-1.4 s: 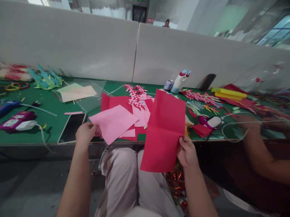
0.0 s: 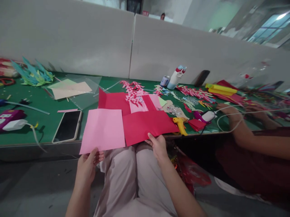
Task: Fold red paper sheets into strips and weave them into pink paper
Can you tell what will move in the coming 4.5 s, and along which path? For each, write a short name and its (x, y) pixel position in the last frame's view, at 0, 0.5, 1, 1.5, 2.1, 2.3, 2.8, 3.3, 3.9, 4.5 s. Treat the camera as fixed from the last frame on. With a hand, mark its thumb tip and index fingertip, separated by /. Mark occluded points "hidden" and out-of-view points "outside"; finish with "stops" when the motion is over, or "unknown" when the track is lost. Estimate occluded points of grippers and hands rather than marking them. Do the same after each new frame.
red paper sheet: (149, 126) (145, 121) (139, 119) stops
left hand: (99, 148)/(99, 150) (93, 148)/(92, 151) (90, 147)/(89, 150) stops
right hand: (148, 133)/(151, 129) (155, 125)/(155, 122) (146, 123)/(148, 120) (147, 121)/(148, 118) (147, 121)/(148, 118) (147, 121)/(148, 118) (147, 120)/(149, 117) stops

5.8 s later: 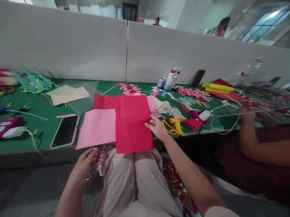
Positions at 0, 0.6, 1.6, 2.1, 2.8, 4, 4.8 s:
red paper sheet: (133, 122) (125, 133) (123, 143) (124, 146) (126, 148) (121, 145) (122, 133)
left hand: (100, 149)/(99, 153) (103, 143)/(107, 143) (108, 149)/(107, 152) (108, 151)/(108, 154) (103, 148)/(106, 151) (95, 151)/(91, 144) (117, 155)/(115, 149)
right hand: (144, 124)/(144, 116) (138, 134)/(137, 127) (138, 136)/(135, 137) (138, 137)/(136, 135) (140, 135)/(139, 134) (142, 137)/(143, 138) (135, 136)/(137, 141)

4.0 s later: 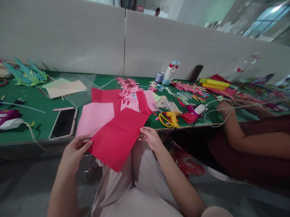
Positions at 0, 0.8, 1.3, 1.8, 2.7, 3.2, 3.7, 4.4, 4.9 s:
red paper sheet: (119, 136) (120, 125) (119, 122) (118, 119) (117, 118) (119, 117) stops
left hand: (93, 141)/(90, 136) (115, 146)/(113, 140) (108, 140)/(110, 137) (105, 135)/(110, 132) (112, 143)/(109, 130) (112, 142)/(107, 130) (111, 142)/(106, 129) (106, 141)/(103, 129) (106, 142)/(106, 131)
right hand: (139, 129)/(141, 130) (132, 128)/(135, 133) (130, 132)/(131, 137) (116, 134)/(115, 132) (114, 128)/(116, 130) (114, 128)/(118, 129) (107, 128)/(114, 130) (108, 128)/(115, 131) (110, 129)/(115, 131)

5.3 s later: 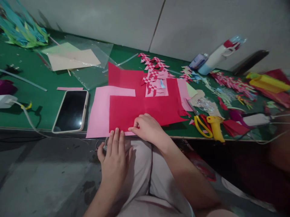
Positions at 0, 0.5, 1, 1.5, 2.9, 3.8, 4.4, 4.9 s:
left hand: (130, 147)/(124, 131) (128, 146)/(120, 130) (127, 145)/(121, 129) (130, 147)/(128, 131) (137, 144)/(144, 129) (136, 146)/(138, 128) (141, 145)/(145, 127) (141, 145)/(146, 128)
right hand: (129, 128)/(136, 130) (132, 127)/(141, 132) (130, 127)/(140, 130) (134, 128)/(139, 130) (144, 127)/(150, 130) (143, 127)/(149, 129) (154, 126)/(160, 130) (153, 126)/(159, 129)

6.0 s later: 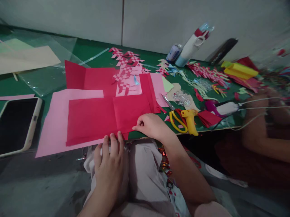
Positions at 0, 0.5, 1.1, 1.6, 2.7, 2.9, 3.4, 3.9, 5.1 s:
left hand: (118, 150)/(120, 132) (120, 149)/(122, 133) (121, 148)/(129, 132) (119, 151)/(120, 134) (86, 158)/(83, 141) (85, 159)/(83, 142) (109, 153)/(107, 136) (129, 149)/(131, 132) (129, 150)/(135, 133)
right hand: (133, 128)/(140, 130) (133, 128)/(139, 130) (134, 128)/(139, 130) (133, 128)/(138, 130) (134, 128)/(141, 130) (133, 128)/(140, 130) (133, 128)/(140, 130) (134, 128)/(140, 129) (144, 125)/(150, 127)

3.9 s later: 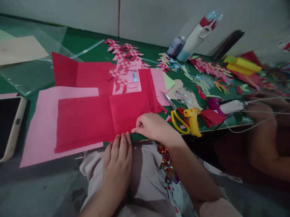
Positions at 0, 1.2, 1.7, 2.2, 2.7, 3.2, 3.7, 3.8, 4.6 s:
left hand: (128, 154)/(130, 135) (128, 153)/(134, 136) (129, 153)/(134, 136) (127, 155)/(130, 137) (126, 156)/(128, 137) (100, 157)/(90, 141) (92, 160)/(77, 146) (92, 160)/(76, 146) (94, 158)/(77, 144)
right hand: (133, 130)/(140, 131) (144, 126)/(151, 128) (145, 126)/(149, 127) (131, 127)/(140, 128) (133, 129)/(141, 129) stops

